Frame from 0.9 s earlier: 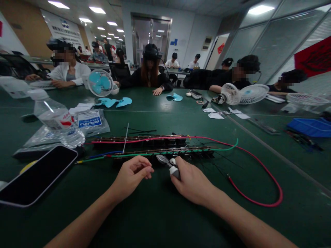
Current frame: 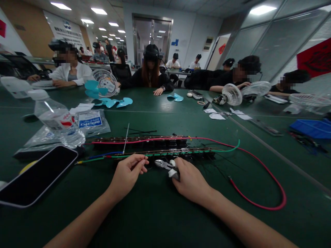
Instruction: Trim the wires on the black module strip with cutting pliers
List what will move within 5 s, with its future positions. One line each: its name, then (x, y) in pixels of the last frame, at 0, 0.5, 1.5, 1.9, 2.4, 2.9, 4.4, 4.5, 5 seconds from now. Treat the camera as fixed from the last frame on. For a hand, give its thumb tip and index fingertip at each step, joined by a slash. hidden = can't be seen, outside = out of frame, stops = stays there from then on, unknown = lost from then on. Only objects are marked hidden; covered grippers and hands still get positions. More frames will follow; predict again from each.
white-handled cutting pliers: (170, 167) (167, 168) (166, 171) (166, 172) (165, 172) (166, 172) (165, 172) (164, 173) (163, 175)
left hand: (145, 161)/(147, 158) (150, 167)/(152, 169) (150, 170)/(154, 176) (149, 171)/(155, 177) (149, 170)/(155, 177) (149, 171)/(154, 178) (154, 172)/(154, 173) (153, 174)/(154, 175) (152, 177)/(151, 176)
right hand: (176, 175)/(174, 169) (178, 177)/(170, 167) (175, 183)/(166, 166) (174, 183)/(166, 168) (174, 182)/(166, 166) (173, 180)/(167, 170) (172, 179)/(166, 167) (172, 181)/(165, 165) (172, 182)/(164, 166)

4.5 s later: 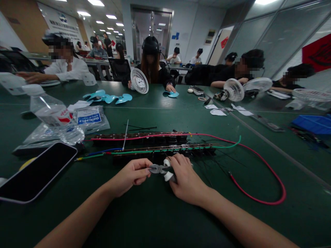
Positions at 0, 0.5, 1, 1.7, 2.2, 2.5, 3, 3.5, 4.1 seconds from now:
left hand: (153, 170)/(154, 171) (152, 173)/(151, 172) (151, 174)/(151, 174) (152, 172)/(150, 172) (153, 172)/(151, 174) (153, 172)/(151, 174) (153, 173)/(151, 174) (153, 173)/(151, 175) (153, 176)/(152, 178)

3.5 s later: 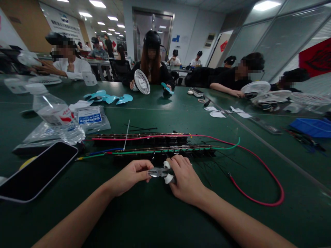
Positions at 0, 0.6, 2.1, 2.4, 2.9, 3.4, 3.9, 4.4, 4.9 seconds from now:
left hand: (154, 174)/(152, 175) (154, 176)/(153, 178) (155, 179)/(152, 182) (155, 179)/(152, 181) (155, 177)/(154, 179) stops

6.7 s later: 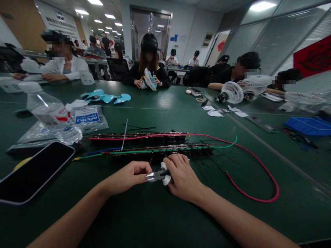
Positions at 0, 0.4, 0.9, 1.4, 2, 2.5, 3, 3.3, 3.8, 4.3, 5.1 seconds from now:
right hand: (168, 175)/(163, 163) (168, 175)/(165, 167) (170, 177)/(167, 172) (171, 173)/(165, 160) (169, 174)/(163, 163) (169, 174)/(162, 162) (170, 174)/(163, 162) (170, 174)/(164, 164) (172, 173)/(166, 166) (173, 173)/(167, 167) (169, 174)/(164, 164)

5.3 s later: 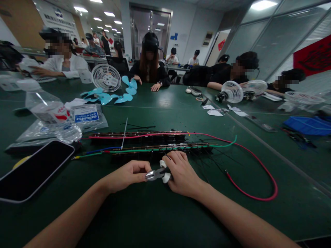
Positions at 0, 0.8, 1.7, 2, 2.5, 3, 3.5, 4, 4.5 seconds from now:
white-handled cutting pliers: (161, 173) (163, 171) (164, 168) (162, 171) (161, 172) (162, 173) (166, 166) (162, 170) (161, 171)
left hand: (152, 178)/(148, 180) (151, 176)/(147, 180) (151, 171)/(149, 173) (152, 175)/(150, 178) (153, 178)/(149, 180) (153, 177)/(150, 179) (153, 171)/(150, 174) (152, 174)/(147, 179) (153, 175)/(149, 179)
right hand: (168, 173)/(162, 162) (170, 171)/(162, 160) (172, 170)/(166, 162) (169, 171)/(162, 159) (167, 170)/(161, 160) (169, 171)/(164, 164) (174, 170)/(168, 161) (168, 172)/(161, 159) (168, 172)/(161, 160)

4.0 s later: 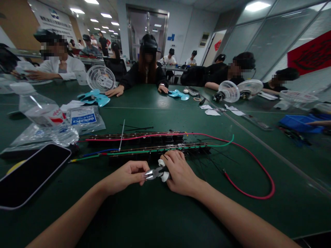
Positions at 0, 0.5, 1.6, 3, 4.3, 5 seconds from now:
right hand: (166, 173)/(159, 160) (166, 173)/(159, 161) (166, 172)/(160, 159) (168, 172)/(163, 162) (167, 172)/(162, 165) (168, 171)/(165, 167)

